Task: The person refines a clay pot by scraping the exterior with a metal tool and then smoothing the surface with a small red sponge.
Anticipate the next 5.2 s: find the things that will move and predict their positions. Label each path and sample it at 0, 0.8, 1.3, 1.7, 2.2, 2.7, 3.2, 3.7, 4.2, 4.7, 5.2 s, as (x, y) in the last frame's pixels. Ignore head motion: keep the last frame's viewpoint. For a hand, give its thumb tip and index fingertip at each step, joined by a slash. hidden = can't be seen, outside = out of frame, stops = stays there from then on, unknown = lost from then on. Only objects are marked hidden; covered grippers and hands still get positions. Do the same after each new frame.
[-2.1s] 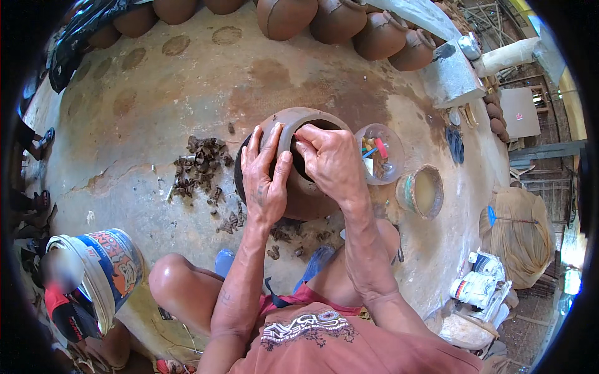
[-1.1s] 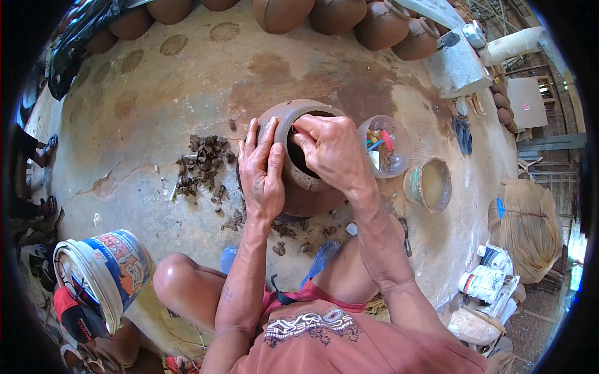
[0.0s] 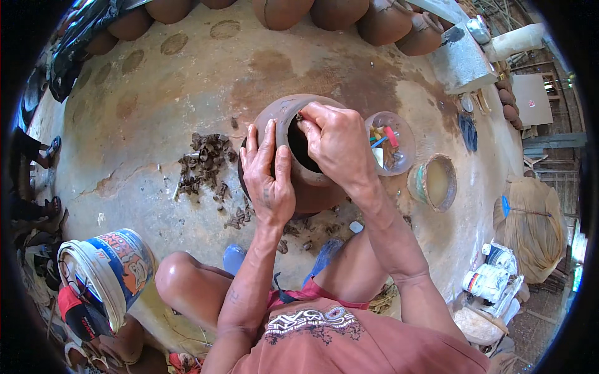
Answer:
brown clay pot: (299, 154) (311, 154) (310, 152) (312, 152) (316, 153) (314, 155) (307, 157) (316, 160) (315, 163) (310, 163) (316, 164)
small red plastic scraper: (300, 117) (295, 139) (307, 122) (301, 121) (294, 136) (305, 151) (315, 123) (300, 143) (300, 157) (305, 181) (302, 135)
black pottery turntable: (285, 174) (303, 182) (302, 179) (307, 181) (310, 181) (312, 180) (304, 179) (307, 183) (308, 183) (305, 183) hidden
left hand: (285, 147)/(273, 121) (281, 123)/(282, 103) (278, 112)/(281, 94) (276, 125)/(282, 107) (275, 111)/(284, 101) (306, 99)/(312, 83) (303, 93)/(301, 84) (283, 119)/(293, 110) (297, 111)/(304, 105) (301, 100)/(300, 86) (275, 152)/(273, 129)
right hand: (304, 121)/(303, 115) (303, 144)/(296, 135) (316, 127)/(311, 122) (305, 124)/(300, 118) (302, 143)/(293, 136) (314, 158)/(306, 154) (325, 132)/(326, 128) (312, 147)/(304, 142) (311, 159)/(306, 156) (320, 173)/(304, 171) (313, 140)/(305, 133)

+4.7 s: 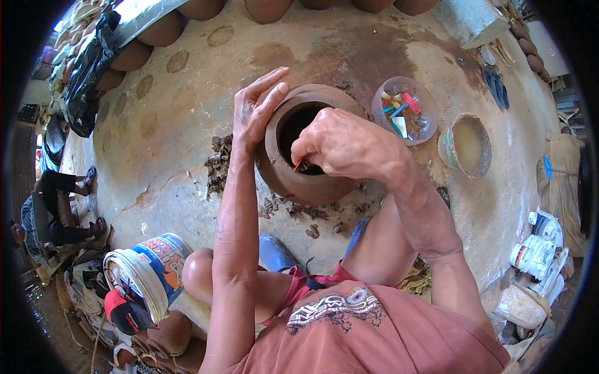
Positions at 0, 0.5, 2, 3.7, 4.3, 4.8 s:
brown clay pot: (311, 145) (312, 145) (308, 146) (296, 149) (299, 143) (301, 137)
small red plastic scraper: (299, 165) (287, 120) (285, 159) (276, 130) (281, 154) (274, 124)
black pottery turntable: (307, 165) hidden hidden (282, 162) (292, 164) (293, 162)
left hand: (284, 86)/(285, 73) (266, 141)/(265, 120) (267, 107)/(276, 96) (277, 151)/(262, 128) (266, 107)/(272, 91) (251, 117)/(254, 102)
right hand: (313, 153)/(296, 155) (298, 122)/(290, 117) (302, 155)/(292, 155) (282, 133)/(282, 127) (294, 155)/(294, 152) (284, 125)/(283, 121)

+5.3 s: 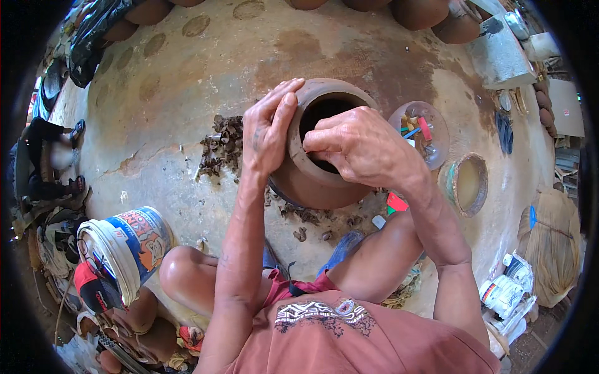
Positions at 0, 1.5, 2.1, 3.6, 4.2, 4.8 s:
brown clay pot: (323, 144) (331, 150) (328, 152) (333, 153) (334, 148) (330, 143)
small red plastic scraper: (310, 153) (326, 142) (332, 190) (408, 204) (394, 201) (389, 205)
left hand: (291, 92)/(297, 82) (292, 121)/(290, 99) (306, 78)/(302, 68) (318, 195)/(286, 121) (263, 164)/(242, 127) (266, 140)/(267, 118)
right hand: (324, 153)/(320, 151) (329, 144)/(326, 138) (337, 181)/(337, 176) (400, 200)/(405, 199) (391, 205)/(394, 204) (400, 170)/(404, 161)

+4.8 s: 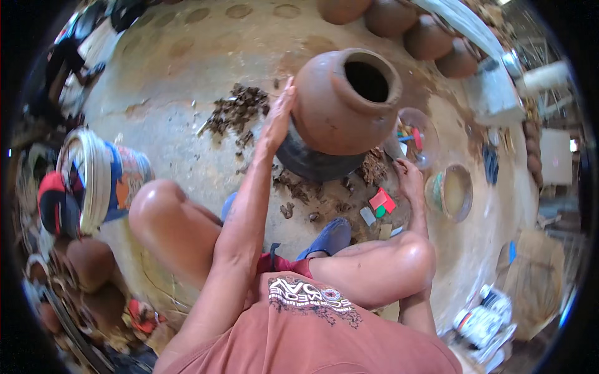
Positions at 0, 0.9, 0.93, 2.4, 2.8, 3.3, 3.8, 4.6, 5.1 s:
brown clay pot: (344, 103) (341, 104) (333, 101) (327, 100) (338, 100) (326, 110) (331, 127) (328, 137) (329, 124)
black pottery turntable: (320, 148) (319, 147) (312, 144) (305, 147) (317, 148) (317, 148) hidden hidden hidden
left hand: (292, 87)/(292, 80) (272, 123)/(263, 124) (269, 124)/(260, 125) (263, 147)/(259, 145) (261, 139)/(253, 134) (264, 122)/(273, 115) (261, 132)/(271, 126) (259, 140)/(268, 135) unknown
right hand: (395, 164)/(399, 159) (425, 111)/(421, 94) (423, 108)/(419, 91) (394, 123)/(397, 88) (418, 122)/(406, 109) (373, 128)/(353, 119) (374, 143)/(355, 136) (371, 156)/(353, 149) (374, 139)/(357, 131)

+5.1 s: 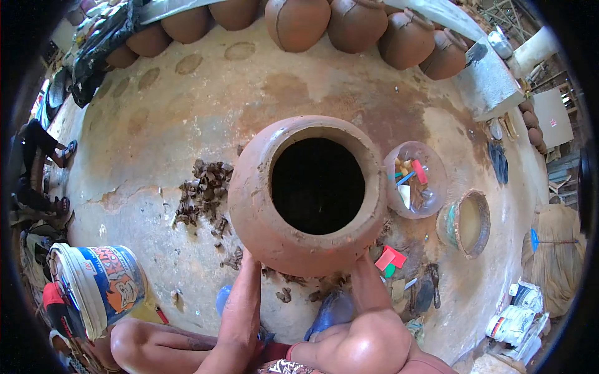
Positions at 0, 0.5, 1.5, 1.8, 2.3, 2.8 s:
brown clay pot: (308, 195) (311, 187) (301, 178) (300, 183) (304, 184) (297, 176)
right hand: (366, 197)/(345, 189) (440, 177)/(408, 146) (445, 239)/(408, 148) (451, 244)/(406, 148) (446, 248)/(410, 151) (448, 250)/(410, 153)

